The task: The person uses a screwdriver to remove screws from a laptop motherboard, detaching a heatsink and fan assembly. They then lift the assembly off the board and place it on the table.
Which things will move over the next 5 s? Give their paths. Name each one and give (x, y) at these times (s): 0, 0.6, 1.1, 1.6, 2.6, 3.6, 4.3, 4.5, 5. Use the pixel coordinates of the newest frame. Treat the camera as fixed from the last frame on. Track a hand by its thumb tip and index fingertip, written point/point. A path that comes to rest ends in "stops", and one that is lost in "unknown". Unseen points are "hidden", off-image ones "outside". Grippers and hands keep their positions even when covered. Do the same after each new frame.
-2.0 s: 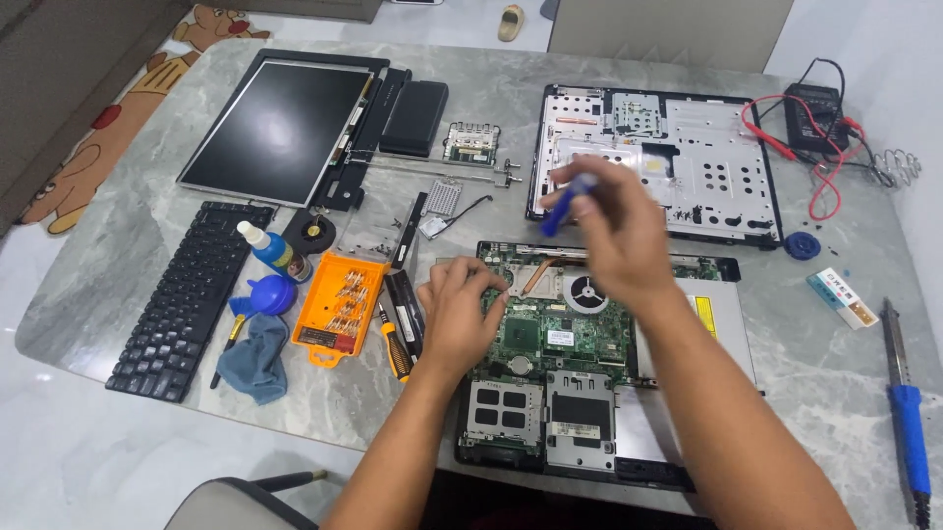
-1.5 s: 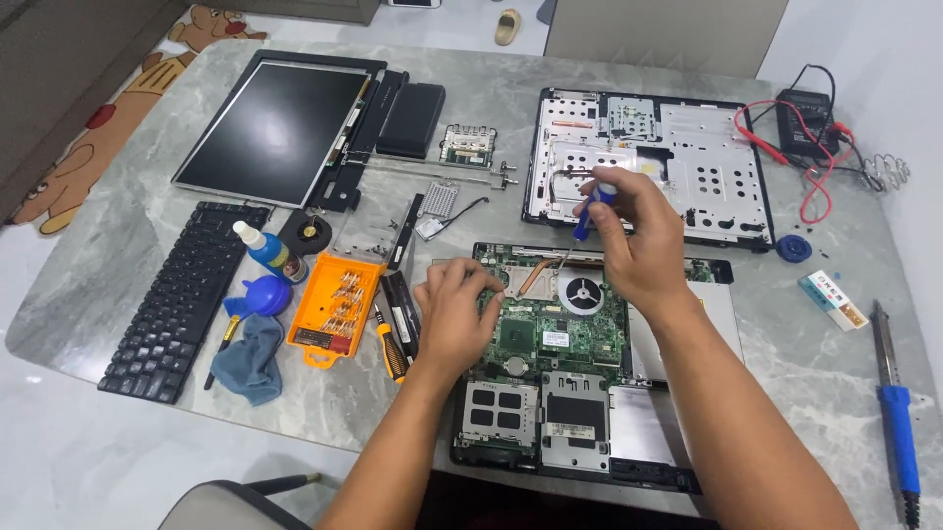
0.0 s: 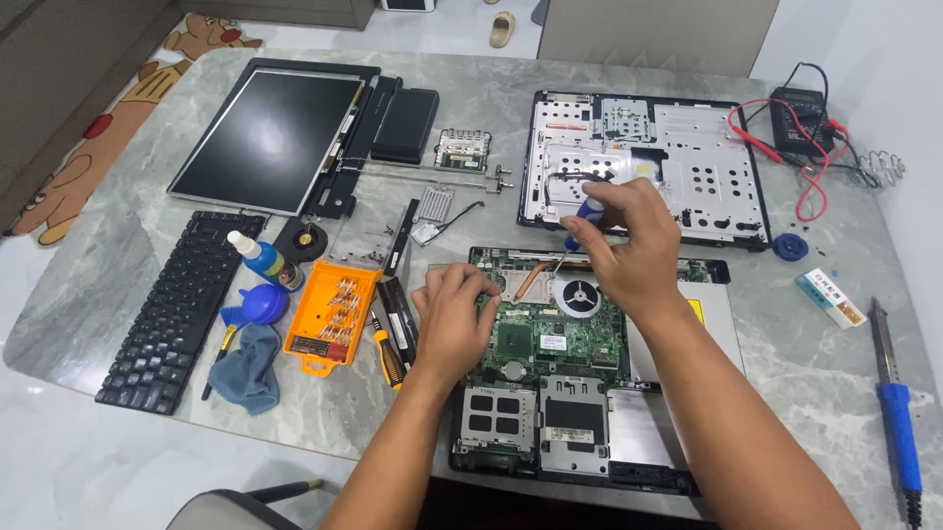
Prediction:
blue-handled screwdriver: (572, 241) (567, 238) (567, 236) (570, 229) (515, 233) (505, 230) (504, 226) (508, 237) (506, 229)
left hand: (497, 300)/(495, 301) (496, 300)/(496, 301) (496, 300)/(496, 301) (496, 299)/(496, 301) (496, 301)/(497, 298) (495, 300)/(497, 300) (497, 303)/(498, 293) (498, 304)/(497, 286) (499, 308)/(494, 275)
right hand: (569, 216)/(588, 188) (567, 215)/(569, 187) (570, 217)/(563, 180) (559, 222)/(568, 182) (518, 219)/(518, 182) (500, 213)/(497, 178) (499, 218)/(488, 185) (513, 217)/(486, 188) (502, 216)/(487, 184)

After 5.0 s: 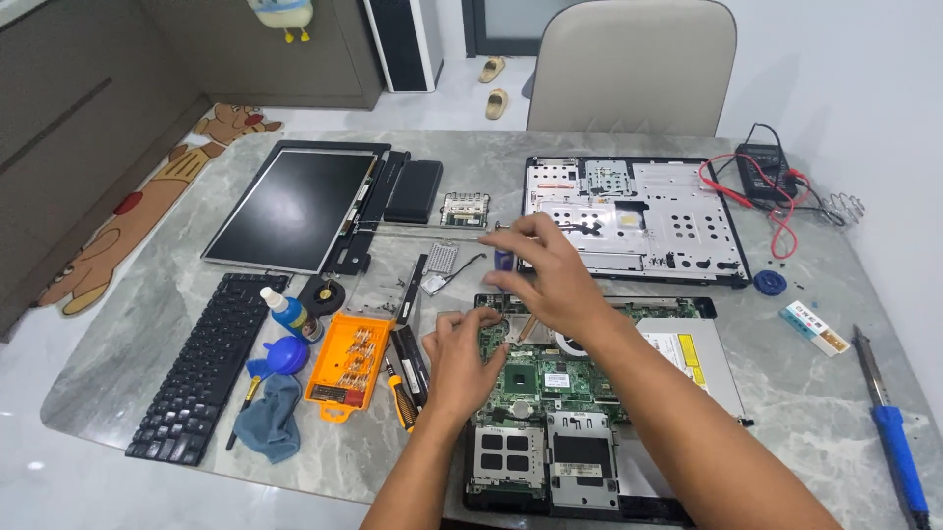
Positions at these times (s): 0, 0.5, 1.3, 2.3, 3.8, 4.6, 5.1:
blue-handled screwdriver: (504, 274) (504, 282) (575, 300) (564, 299) (572, 299) stops
left hand: (503, 348)/(497, 318) (504, 348)/(499, 318) (505, 345)/(511, 308) (534, 350)/(541, 325) (537, 346)/(549, 311) stops
right hand: (500, 263)/(486, 236) (498, 263)/(485, 239) (577, 278)/(578, 255) (565, 289)/(552, 261) (573, 281)/(566, 261) (564, 286)/(567, 258) (571, 283)/(573, 248)

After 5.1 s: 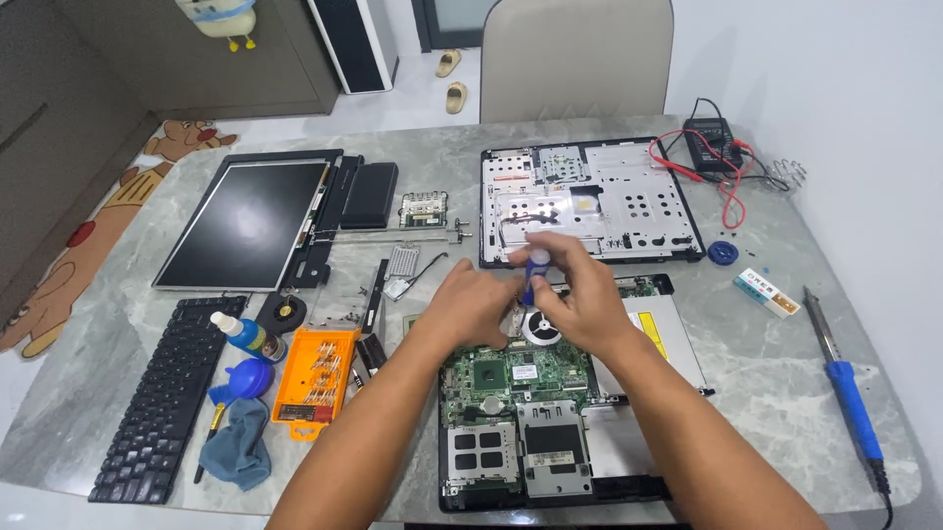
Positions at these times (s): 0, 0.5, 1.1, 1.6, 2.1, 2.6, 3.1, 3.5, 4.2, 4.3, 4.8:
blue-handled screwdriver: (529, 293) (537, 281) (523, 272) (518, 273) (515, 276) (506, 269) (512, 273) (515, 273) (518, 273) (517, 278) (544, 272)
left hand: (504, 345)/(512, 306) (505, 344)/(521, 295) (501, 341)/(514, 292) (499, 342)/(514, 293) (500, 341)/(515, 284) (504, 341)/(513, 288) (503, 344)/(515, 287) (506, 344)/(514, 290) (505, 346)/(512, 302) (504, 346)/(513, 299) (498, 346)/(518, 294)
right hand: (527, 278)/(526, 243) (548, 258)/(535, 233) (526, 250)/(523, 226) (524, 250)/(522, 228) (514, 255)/(520, 230) (503, 259)/(500, 240) (517, 249)/(511, 231) (517, 253)/(513, 231) (521, 250)/(513, 226) (518, 253)/(513, 230) (558, 240)/(556, 220)

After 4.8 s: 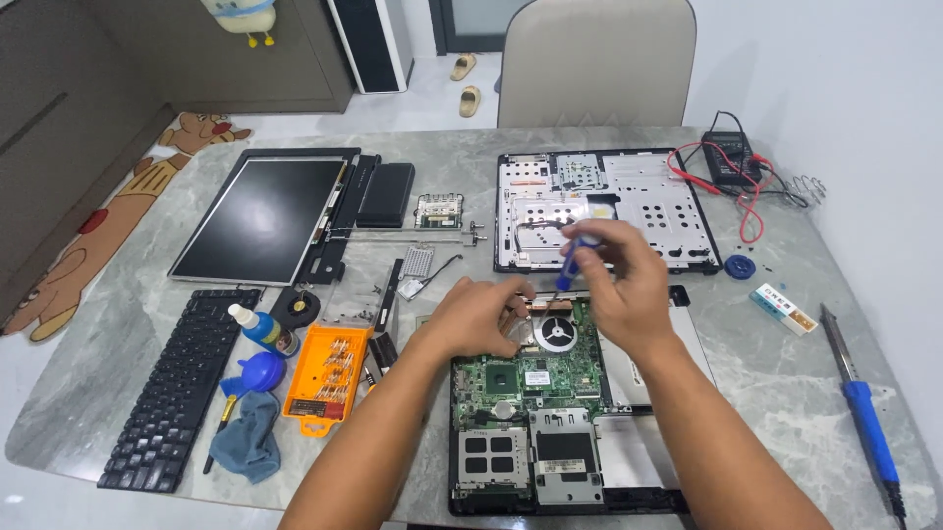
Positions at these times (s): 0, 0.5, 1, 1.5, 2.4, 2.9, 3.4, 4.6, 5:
blue-handled screwdriver: (566, 277) (684, 285) (818, 361) (759, 364) (747, 362) stops
heatsink with copper heat pipe: (520, 324) (518, 325) (514, 321) (391, 316) (323, 421) (327, 425) (320, 429) (400, 310) (401, 322)
green square CPU chip: (421, 322) (421, 322) (421, 322) (421, 322) (421, 322) (419, 324) (415, 310) (589, 312) (562, 316)
left hand: (510, 350)/(532, 298) (510, 354)/(533, 300) (501, 352)/(522, 290) (365, 347)/(368, 304) (299, 445)/(323, 406) (307, 446)/(327, 408) (302, 450)/(320, 410) (402, 369)/(405, 329) (403, 368)/(410, 337)
right hand: (579, 245)/(577, 226) (742, 253)/(760, 238) (855, 373)/(881, 375) (767, 396)/(795, 393) (424, 350)/(408, 311) (421, 351)/(406, 319) (413, 331)/(396, 298) (569, 328)/(597, 273) (556, 335)/(594, 261)

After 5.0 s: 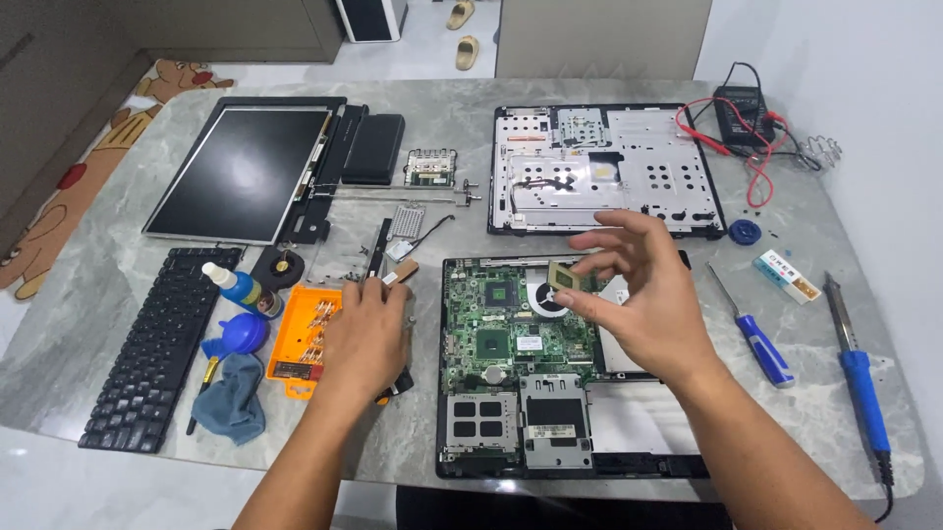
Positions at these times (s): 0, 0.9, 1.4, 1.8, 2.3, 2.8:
heatsink with copper heat pipe: (392, 283) (399, 282) (384, 317) stops
green square CPU chip: (564, 278) (588, 295) (579, 309) (587, 307) (600, 315) (603, 327)
left hand: (396, 330)/(402, 300) (406, 339)/(403, 298) (447, 321)/(456, 272) (587, 369)/(529, 247) (613, 359)/(589, 274) (611, 363)/(601, 285)
right hand: (557, 298)/(602, 219) (633, 271)/(588, 265) (619, 281)/(573, 271) (616, 322)/(607, 262) (622, 320)/(596, 266) (621, 343)/(607, 274)

